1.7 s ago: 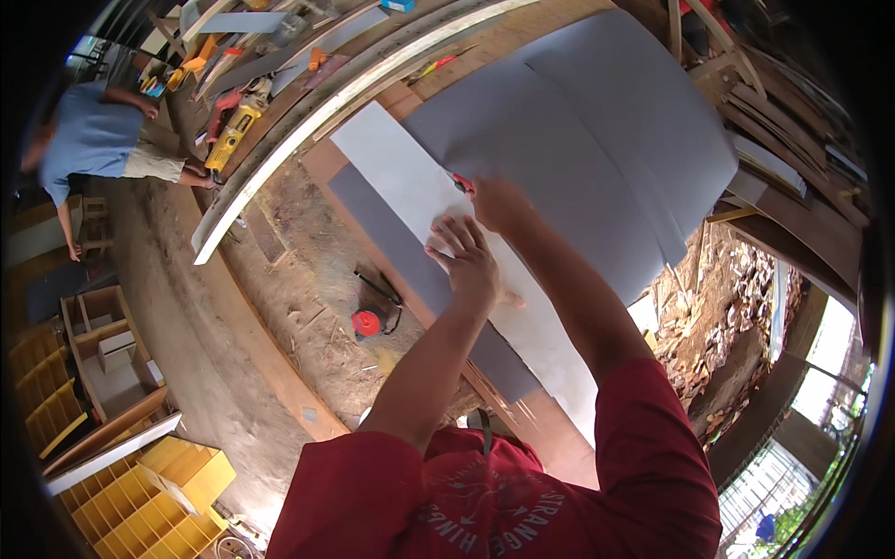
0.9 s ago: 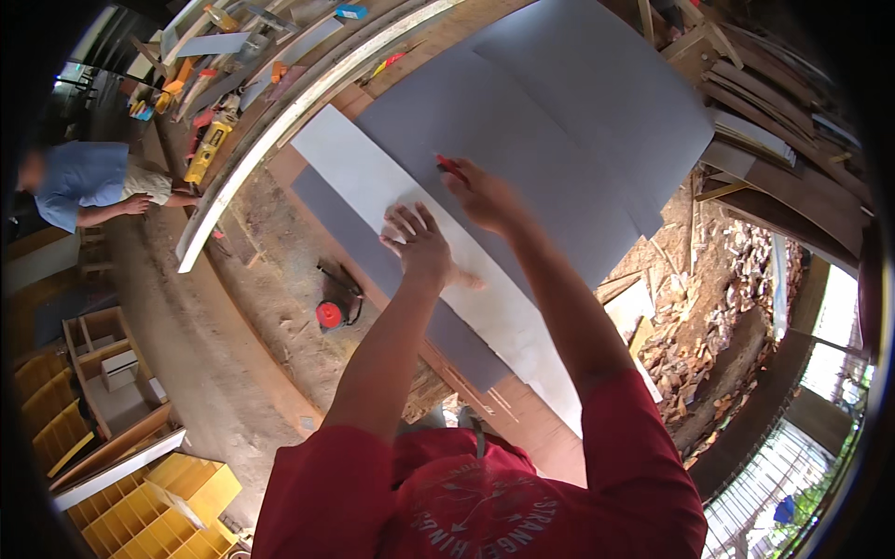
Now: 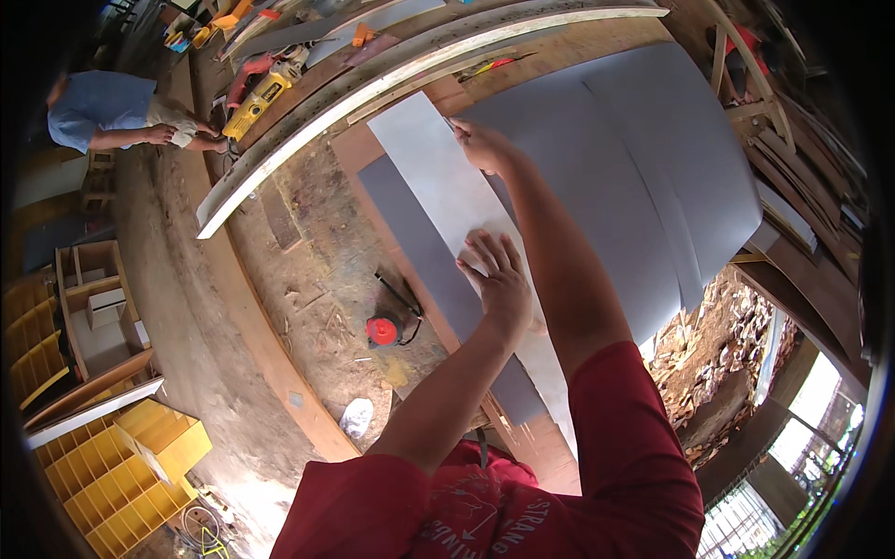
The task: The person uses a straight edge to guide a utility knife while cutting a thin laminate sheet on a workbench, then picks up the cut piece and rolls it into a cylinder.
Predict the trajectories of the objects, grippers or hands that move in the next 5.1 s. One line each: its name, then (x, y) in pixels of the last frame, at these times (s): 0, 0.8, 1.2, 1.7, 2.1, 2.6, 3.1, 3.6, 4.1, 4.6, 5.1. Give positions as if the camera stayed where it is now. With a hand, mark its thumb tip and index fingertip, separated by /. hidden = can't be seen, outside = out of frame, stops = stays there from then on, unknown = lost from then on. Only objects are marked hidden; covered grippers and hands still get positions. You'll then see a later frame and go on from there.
red utility knife: (457, 129) (479, 156) (498, 181) (504, 195) (511, 188) (511, 204) (534, 244) (558, 291) (578, 342) (608, 374) (577, 369)
long plywood straight edge: (507, 276) (504, 276) (511, 284) (515, 287) (519, 289) (513, 291) (517, 300) (520, 310) (523, 320) (528, 331) (532, 346)
right hand: (461, 128)/(456, 112) (479, 161)/(474, 148) (499, 190)/(492, 177) (510, 205)/(504, 188) (509, 190)/(502, 176) (513, 210)/(507, 193) (536, 251)/(528, 233) (561, 299)/(553, 278) (582, 353)/(573, 332) (596, 380)/(601, 360) (549, 395)/(587, 362)

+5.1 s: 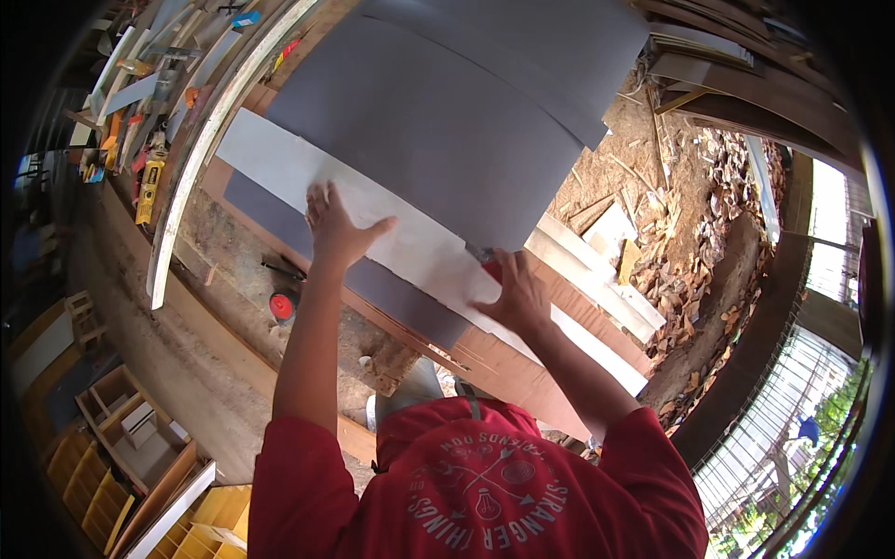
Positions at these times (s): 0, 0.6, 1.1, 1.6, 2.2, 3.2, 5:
red utility knife: (489, 264) (491, 227) (502, 165) (484, 177) (387, 160) (356, 143) (394, 172)
long plywood straight edge: (427, 263) (421, 193) (439, 152) (424, 159) (414, 153) (391, 142) (433, 168)
grey rectangular laminate panel: (361, 279) (364, 258) (366, 226) (356, 227) (367, 229) (322, 213) (347, 225)
left hand: (393, 237)/(323, 186) (355, 255)/(295, 254) (329, 248)/(306, 257) (313, 232)/(285, 240) (256, 171)/(233, 177) (275, 225)/(281, 224) (441, 313)/(447, 313)
right hand: (475, 305)/(497, 252) (494, 244)/(494, 222) (495, 178)/(513, 164) (483, 191)/(477, 156) (397, 157)/(383, 136) (366, 142)/(355, 127) (406, 171)/(399, 155)

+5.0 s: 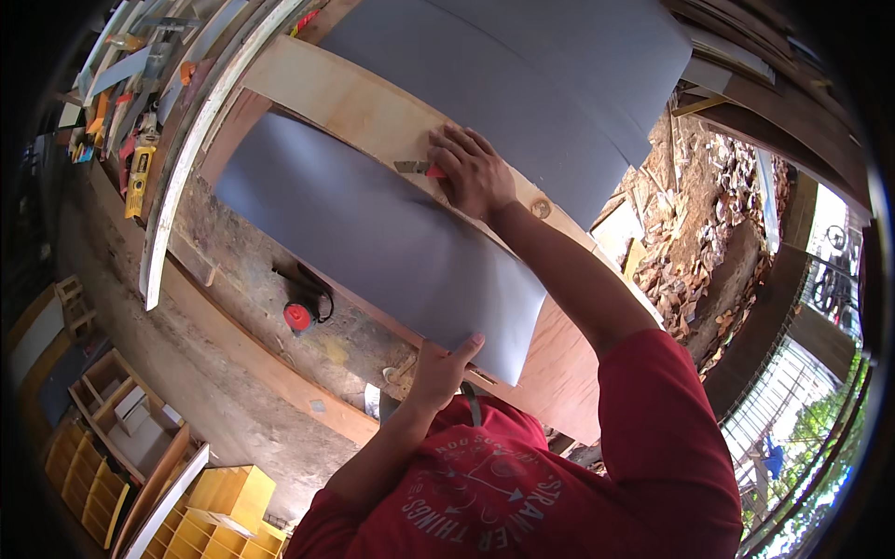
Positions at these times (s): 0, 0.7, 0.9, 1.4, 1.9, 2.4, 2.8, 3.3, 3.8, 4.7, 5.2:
red utility knife: (428, 170) (427, 166) (454, 164) (573, 249) (527, 260) (513, 247) (507, 243) (505, 241) (516, 249) (534, 268) (562, 291)
long plywood straight edge: (473, 170) (472, 173) (476, 177) (503, 191) stops
left hand: (479, 332)/(483, 331) (464, 326)/(456, 322) (447, 338)/(437, 341) (467, 212)/(456, 168) (466, 207)/(453, 164) stops
right hand: (441, 171)/(435, 152) (438, 168)/(435, 150) (461, 167)/(460, 153) (553, 280)/(572, 231) (534, 269)/(522, 245) (519, 255)/(506, 239) (514, 251)/(500, 235) (512, 251)/(499, 235) (519, 258)/(506, 240) (544, 281)/(532, 261) (566, 300)/(555, 280)

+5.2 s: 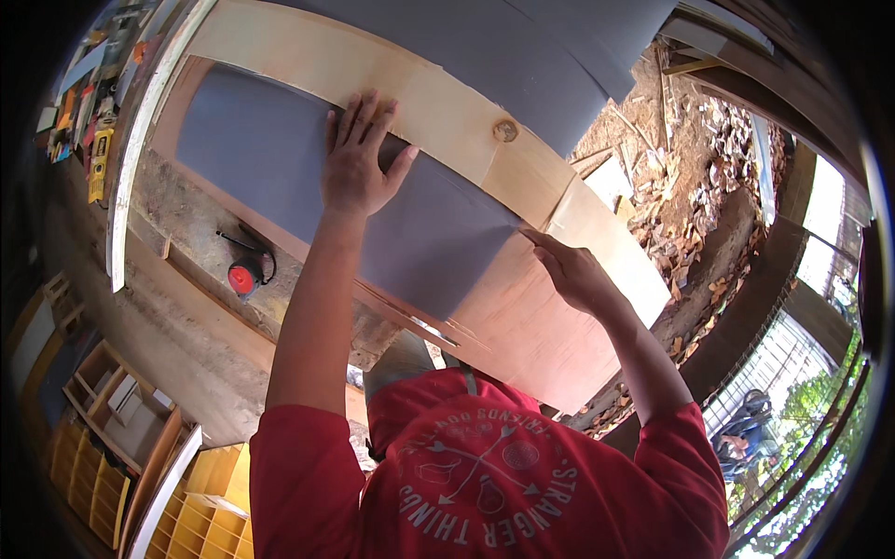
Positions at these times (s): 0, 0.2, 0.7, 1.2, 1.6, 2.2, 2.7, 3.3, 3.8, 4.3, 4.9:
red utility knife: (531, 239) (530, 237) (542, 270) (496, 254) (485, 256) (501, 269) (561, 208) (504, 326) (546, 306) (586, 285) (431, 498)
long plywood straight edge: (459, 129) (457, 126) (458, 126) (465, 131) (461, 130) (460, 131) (460, 131) (460, 131) (468, 112) (434, 195) (186, 237)
grey rectangular laminate panel: (338, 193) (339, 189) (339, 184) (341, 186) (335, 188) (335, 196) (387, 111) (311, 243) (247, 238) (163, 359) (121, 360)
left hand: (411, 145)/(395, 99) (411, 146)/(394, 100) (413, 148)/(396, 102) (408, 145)/(396, 100) (401, 145)/(392, 104) (421, 128)/(381, 103) (466, 50)/(434, 26) (194, 249)/(257, 223) (253, 310)/(246, 288) (190, 411)/(190, 393) (129, 392)/(131, 380)
right hand: (536, 250)/(523, 228) (538, 254)/(526, 230) (532, 279)/(539, 268) (495, 257)/(502, 224) (491, 261)/(498, 225) (494, 262)/(500, 236) (526, 195)/(536, 210) (483, 316)/(481, 304) (552, 228)/(600, 173) (576, 276)/(599, 279) (418, 435)/(429, 433)

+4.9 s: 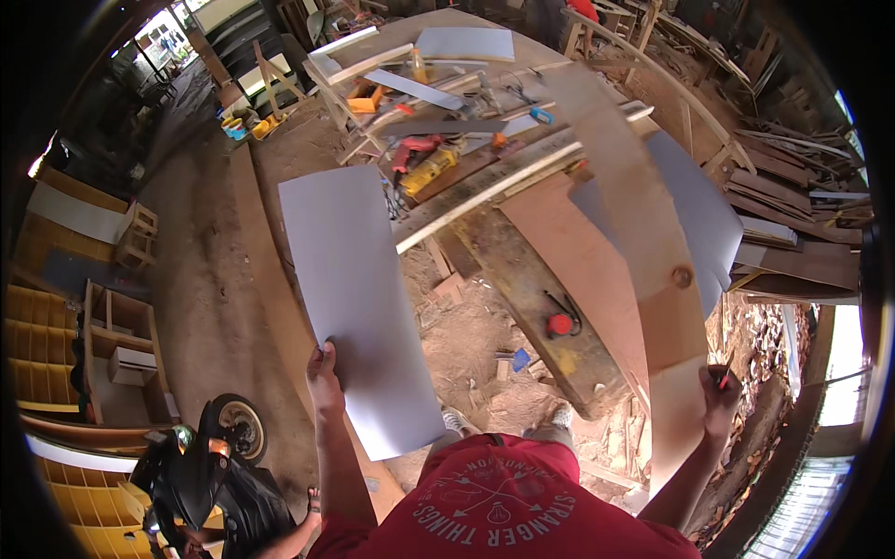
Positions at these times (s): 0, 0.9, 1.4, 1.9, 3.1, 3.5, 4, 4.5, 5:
red utility knife: (723, 377) (518, 102) (432, 89) (408, 61) (391, 78) (370, 72) (370, 72) hidden hidden
long plywood straight edge: (660, 259) (503, 71) (461, 65) (449, 37) (420, 66) (425, 56) stops
grey rectangular laminate panel: (357, 310) (240, 270) (210, 217) (264, 118) (336, 64) (355, 80) (350, 60) stops
left hand: (328, 343)/(336, 338) (211, 298)/(220, 308) (185, 229)/(190, 238) (237, 128)/(241, 135) (321, 52)/(326, 57) (351, 62)/(350, 61) (360, 97)/(364, 99) (387, 227)/(392, 230) (463, 322)/(466, 324)
right hand: (703, 370)/(704, 373) (496, 99)/(496, 106) (430, 88)/(433, 89) (408, 59)/(415, 61) (387, 83)/(397, 84) (339, 98)/(345, 99) (335, 167)/(338, 172) (323, 267)/(326, 270) (389, 396)/(390, 397)

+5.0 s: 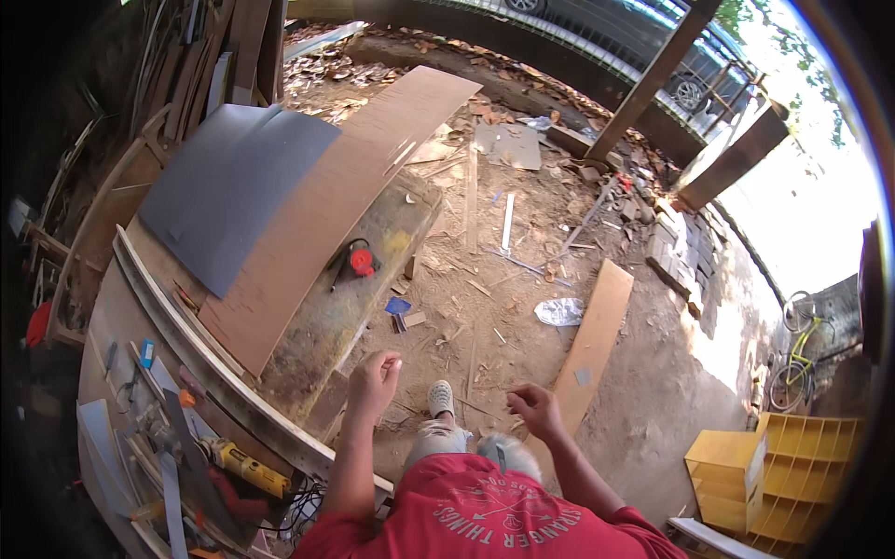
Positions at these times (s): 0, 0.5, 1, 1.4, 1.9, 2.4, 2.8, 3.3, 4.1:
narrow grey laminate strip: (224, 170) (224, 170) (224, 170) (224, 170) (213, 185) (223, 160) (248, 189) (172, 370) (168, 348)
left hand: (393, 363)/(392, 359) (397, 264)/(392, 264) (392, 244)/(387, 248) (352, 224)/(350, 229) (371, 225)/(368, 234) (317, 168)/(316, 176) (282, 200)/(274, 206) (211, 370)/(206, 395) (264, 196)/(262, 196)
right hand: (507, 395)/(506, 395) (517, 242)/(514, 248) (431, 147)/(430, 153) (321, 112)/(325, 117) (264, 130)/(273, 126) (306, 125)/(307, 125) (362, 184)/(360, 191) (314, 133)/(319, 130) (321, 101)/(316, 114)

